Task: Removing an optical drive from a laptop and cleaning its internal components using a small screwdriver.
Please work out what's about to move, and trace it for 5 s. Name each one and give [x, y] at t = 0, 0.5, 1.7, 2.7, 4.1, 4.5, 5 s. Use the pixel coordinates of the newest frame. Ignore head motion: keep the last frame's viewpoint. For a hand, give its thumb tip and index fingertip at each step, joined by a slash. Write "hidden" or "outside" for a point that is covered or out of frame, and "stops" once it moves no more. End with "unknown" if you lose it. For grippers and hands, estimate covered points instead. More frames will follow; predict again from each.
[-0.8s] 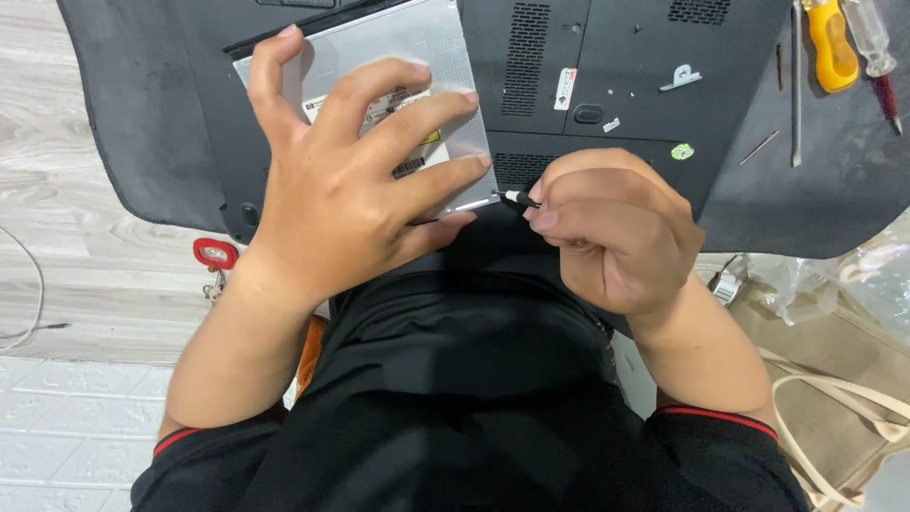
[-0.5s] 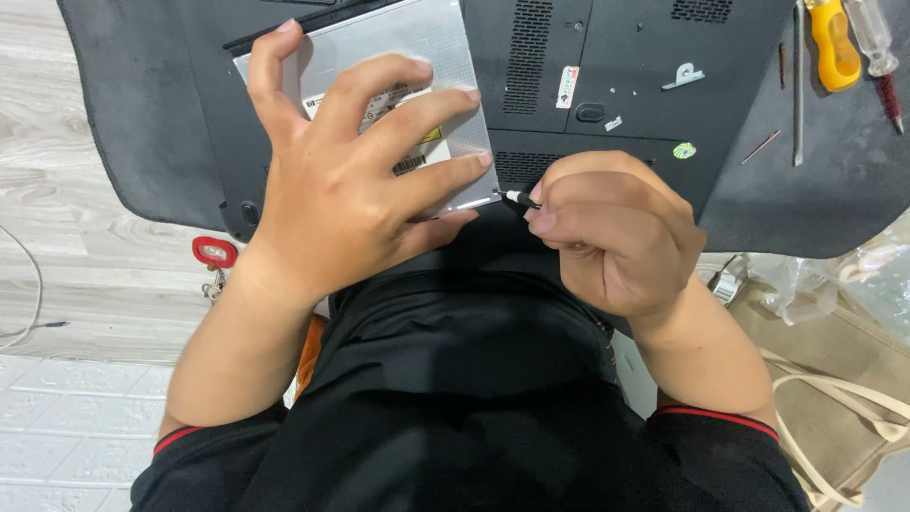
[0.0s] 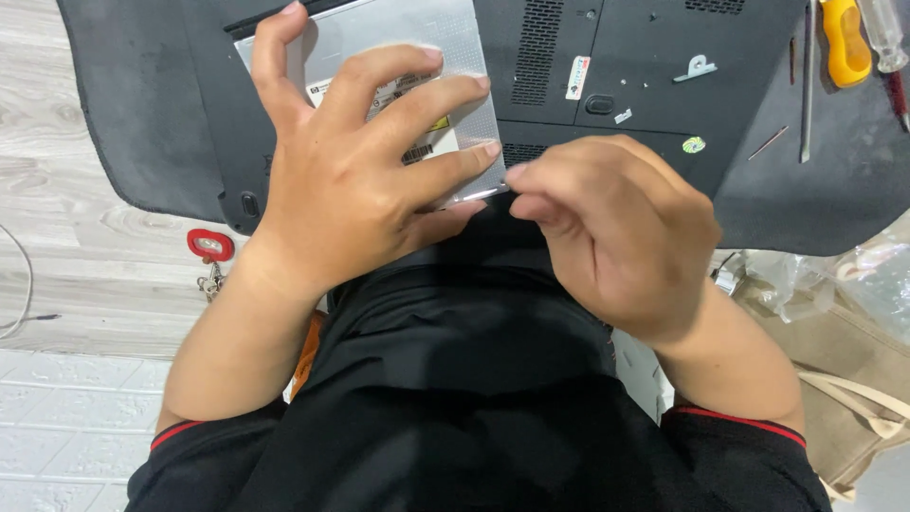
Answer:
silver optical drive: [377, 102] [382, 91] [388, 83] [392, 83] [382, 78] [383, 76] [382, 93]
left hand: [509, 175]/[486, 148] [501, 172]/[507, 155] [523, 163]/[529, 194] [555, 194]/[527, 185] [509, 151]/[525, 179] [499, 141]/[517, 177] [446, 213]/[446, 81]
right hand: [534, 189]/[513, 174] [540, 198]/[491, 230] [558, 214]/[543, 233] [533, 210]/[530, 204] [536, 248]/[504, 247] [560, 217]/[498, 231] [548, 201]/[540, 169]

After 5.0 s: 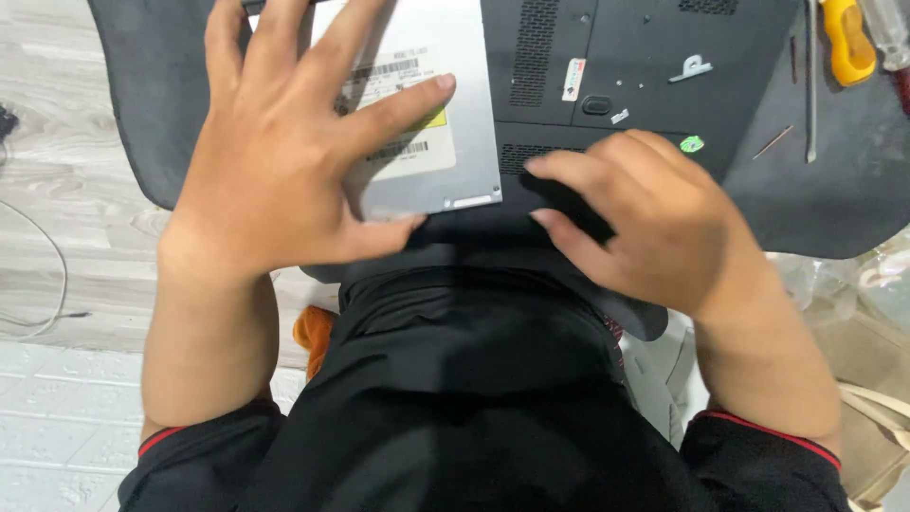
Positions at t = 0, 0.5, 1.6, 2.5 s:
silver optical drive: [387, 100] [466, 179] [470, 268] [470, 230]
left hand: [447, 211]/[446, 88] [461, 266]/[478, 145] [524, 411]/[518, 190] [334, 180]/[477, 131]
right hand: [547, 200]/[538, 170] [553, 193]/[545, 147] [493, 397]/[504, 332] [621, 371]/[615, 355]

